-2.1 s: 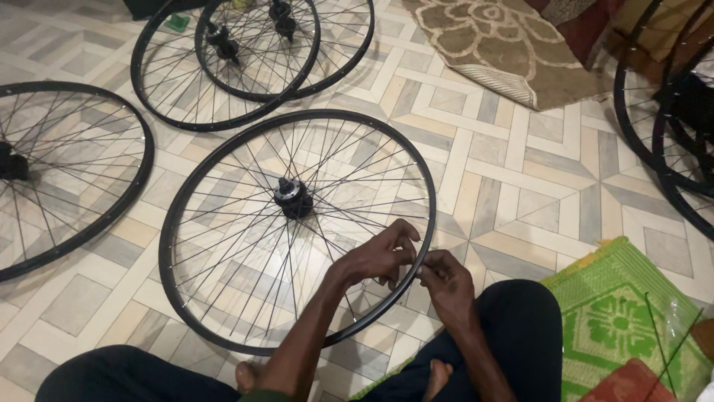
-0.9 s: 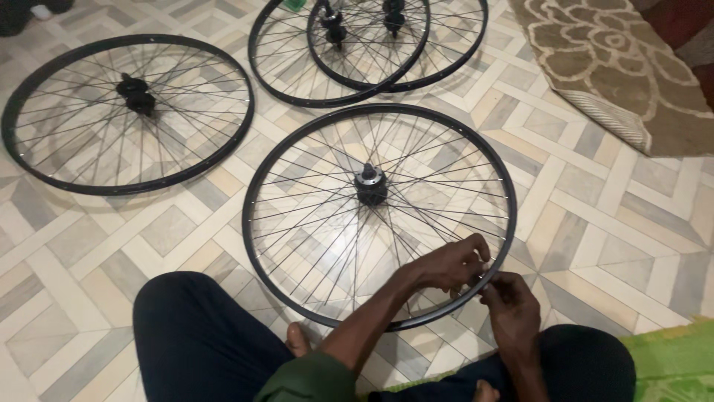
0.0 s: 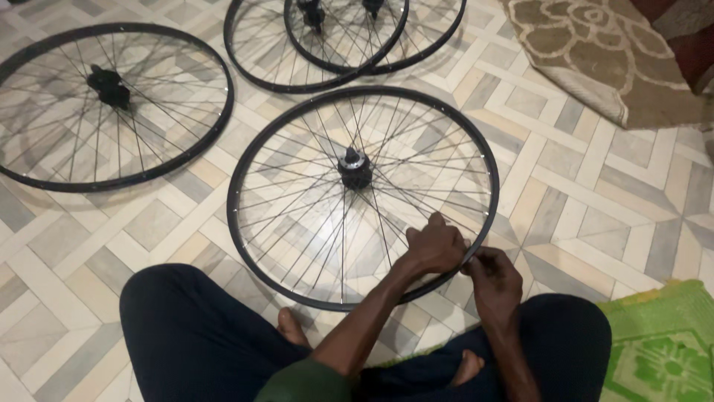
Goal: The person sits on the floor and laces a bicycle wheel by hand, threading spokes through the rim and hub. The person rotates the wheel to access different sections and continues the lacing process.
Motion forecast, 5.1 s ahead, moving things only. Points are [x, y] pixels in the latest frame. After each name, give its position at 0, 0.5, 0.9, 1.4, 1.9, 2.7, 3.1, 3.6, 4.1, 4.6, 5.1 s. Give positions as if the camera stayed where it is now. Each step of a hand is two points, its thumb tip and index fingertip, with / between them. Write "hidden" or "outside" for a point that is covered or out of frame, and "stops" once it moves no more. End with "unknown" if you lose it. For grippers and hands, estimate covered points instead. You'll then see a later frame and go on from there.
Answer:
left hand: [472, 243]/[459, 252] [383, 212]/[374, 188] [353, 199]/[317, 181] [370, 193]/[371, 186] [358, 211]/[343, 201] [399, 223]/[398, 209] [420, 227]/[392, 215] [453, 258]/[463, 249] [453, 258]/[452, 259] [451, 258]/[449, 259] [465, 238]/[463, 238]
right hand: [473, 259]/[473, 252] [477, 255]/[478, 244] [464, 253]/[475, 245] [465, 253]/[475, 247] [474, 252]/[484, 244] [474, 250]/[482, 234] [472, 250]/[481, 234] [482, 258]/[482, 240] outside [555, 381]/[577, 350] [564, 395]/[569, 371]

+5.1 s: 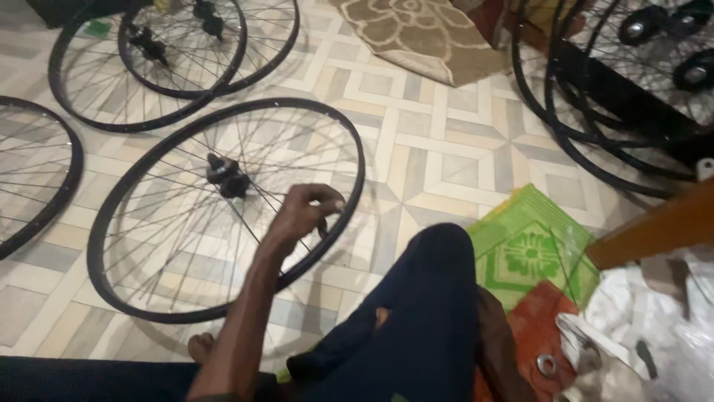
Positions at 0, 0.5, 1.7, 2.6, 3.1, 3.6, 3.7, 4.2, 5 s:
black spoked bicycle wheel: [228, 201] [222, 197] [264, 193] [242, 210] [253, 209] [255, 210] [254, 211] [248, 209] [253, 205]
left hand: [341, 207]/[341, 208] [328, 188]/[328, 186] [339, 209]/[335, 207] [366, 223]/[368, 213] [372, 222]/[365, 211] [375, 224]/[367, 217] [375, 225]/[367, 217] [371, 226]/[369, 214] [368, 223]/[369, 207]
right hand: [471, 310]/[470, 290] [498, 304]/[498, 298] [450, 259]/[452, 260] [409, 236]/[407, 227] [390, 235]/[391, 229] [388, 239]/[390, 232] [387, 237]/[390, 230] [382, 235]/[382, 231] [382, 240]/[382, 234]

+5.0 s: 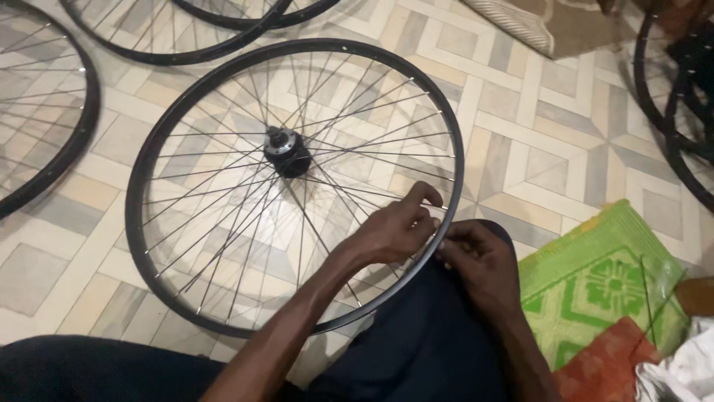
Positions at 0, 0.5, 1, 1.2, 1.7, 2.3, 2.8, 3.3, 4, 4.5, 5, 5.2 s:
black spoked bicycle wheel: [292, 179] [283, 184] [289, 184] [292, 182] [290, 184] [314, 206] [315, 203] [322, 200] [325, 199] [317, 200] [323, 200] [326, 198]
small silver spoke nipples: [469, 248] [464, 255] [469, 252] [471, 251] [468, 253] [492, 265] [512, 276] hidden hidden [519, 256] hidden hidden
left hand: [429, 225]/[431, 202] [435, 234]/[437, 205] [428, 234]/[436, 203] [428, 230]/[437, 203] [430, 225]/[419, 232] [461, 231]/[462, 232] [461, 234]/[462, 232] [476, 233]/[468, 220] [471, 235]/[466, 222] [465, 242]/[468, 214] [466, 240]/[465, 215] [462, 272]/[454, 243]
right hand: [440, 245]/[439, 236] [441, 250]/[442, 243] [441, 247]/[441, 240] [441, 245]/[441, 239] [443, 245]/[444, 236] [488, 260]/[491, 255] [479, 257]/[486, 253] [483, 254]/[484, 247] [494, 249]/[484, 242] [583, 241]/[513, 227] [515, 259]/[503, 243] [520, 263]/[510, 253]

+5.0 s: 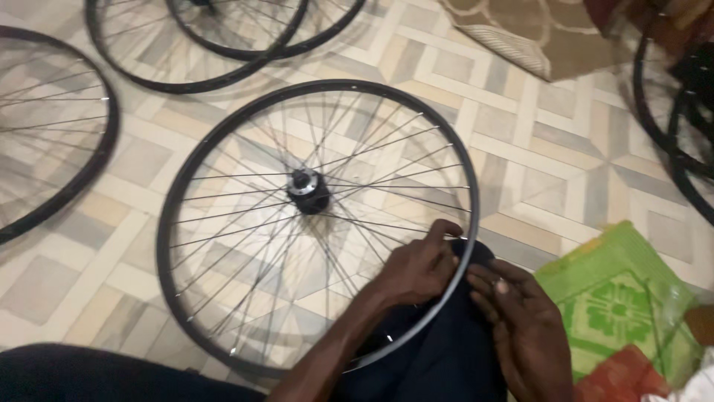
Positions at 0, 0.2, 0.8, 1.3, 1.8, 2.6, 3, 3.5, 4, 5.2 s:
black spoked bicycle wheel: [316, 220] [315, 218] [322, 215] [315, 213] [314, 212] [313, 212] [314, 212] [313, 211] [314, 211] [322, 207]
small silver spoke nipples: hidden hidden hidden [514, 304] hidden hidden hidden hidden hidden [496, 285]
left hand: [453, 261]/[454, 237] [445, 293]/[438, 264] [462, 280]/[453, 269] [452, 287]/[462, 259] [440, 267]/[433, 264] [446, 262]/[449, 254] [446, 264]/[448, 254] [448, 265]/[448, 255] [450, 261]/[443, 249] [454, 255]/[459, 241]
right hand: [502, 281]/[491, 265] [509, 285]/[500, 275] [514, 287]/[504, 277] [480, 286]/[477, 275] [476, 286]/[477, 279] [467, 285]/[476, 284] [465, 286]/[474, 284] [466, 282]/[475, 279] [468, 277]/[467, 269] [463, 273]/[464, 264]

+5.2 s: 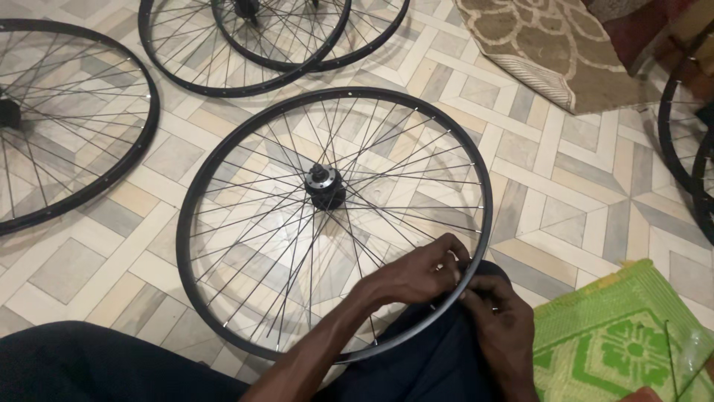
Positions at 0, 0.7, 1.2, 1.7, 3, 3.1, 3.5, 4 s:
black spoked bicycle wheel: [331, 216] [332, 217] [334, 213] [335, 212] [330, 230] stops
left hand: [456, 274]/[462, 262] [448, 273]/[458, 255] [325, 243]/[321, 225] [341, 222]/[339, 213] [436, 274]/[411, 255] [447, 286]/[433, 273] [449, 290]/[438, 279] [461, 296]/[460, 297]
right hand: [463, 293]/[465, 285] [463, 292]/[463, 283] [461, 288]/[464, 279] [462, 280]/[466, 279] [541, 303]/[528, 296] [530, 309]/[523, 297] [502, 314]/[497, 304] [477, 311]/[479, 307]

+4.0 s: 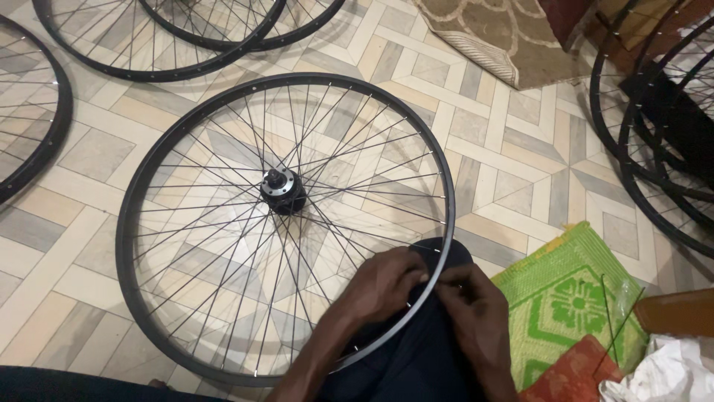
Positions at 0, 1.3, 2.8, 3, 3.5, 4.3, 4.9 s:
left hand: [423, 274]/[422, 275] [419, 279]/[417, 282] [422, 266]/[421, 249] [420, 270]/[423, 249] [424, 269]/[424, 248] [421, 275]/[426, 237] [417, 273]/[426, 246]

